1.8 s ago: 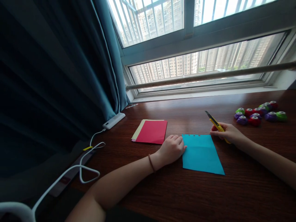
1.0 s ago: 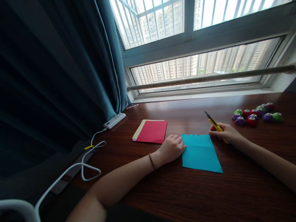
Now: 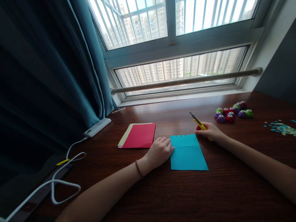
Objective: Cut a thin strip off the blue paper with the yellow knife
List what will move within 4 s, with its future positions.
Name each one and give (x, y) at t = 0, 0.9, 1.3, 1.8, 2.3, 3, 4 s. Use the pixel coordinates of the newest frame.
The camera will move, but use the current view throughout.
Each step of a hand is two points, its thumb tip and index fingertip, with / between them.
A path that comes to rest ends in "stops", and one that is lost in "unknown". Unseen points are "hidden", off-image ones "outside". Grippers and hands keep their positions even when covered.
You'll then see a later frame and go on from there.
yellow utility knife: (201, 125) (201, 124) (191, 120) (185, 124) (196, 120) (212, 133) (207, 131)
right hand: (195, 132)/(197, 130) (195, 125)/(198, 127) (192, 122)/(192, 125) (186, 126)/(186, 127) (198, 123)/(199, 125) (209, 128)/(208, 133) (207, 132)/(206, 135)

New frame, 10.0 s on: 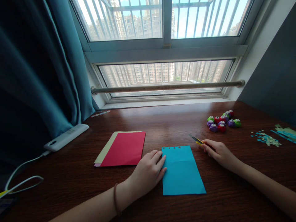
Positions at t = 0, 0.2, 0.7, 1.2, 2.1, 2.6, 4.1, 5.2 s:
yellow utility knife: (201, 142) (201, 142) (201, 143) (201, 142) (201, 142) (201, 143) (200, 144) (187, 135)

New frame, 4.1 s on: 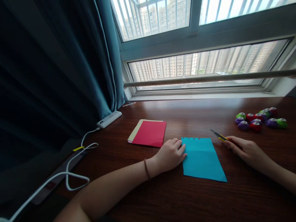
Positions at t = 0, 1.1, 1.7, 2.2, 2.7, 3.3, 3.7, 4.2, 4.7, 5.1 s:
yellow utility knife: (224, 139) (209, 127) (191, 136) (192, 137) (192, 138) (193, 138) (193, 138) (198, 139) (202, 139) (204, 139)
left hand: (187, 156)/(186, 147) (188, 157)/(187, 147) (192, 166)/(187, 145) (191, 165)/(187, 145) (192, 166)/(187, 145) (192, 166)/(186, 145) (191, 166)/(186, 145) (191, 168)/(186, 145) unknown
right hand: (226, 144)/(224, 143) (210, 132)/(209, 130) (197, 139)/(190, 135) (197, 139)/(191, 136) (198, 140)/(192, 137) (200, 140)/(193, 138) (201, 141)/(195, 139) (206, 141)/(200, 140) (212, 142)/(203, 140) (213, 142)/(205, 139)

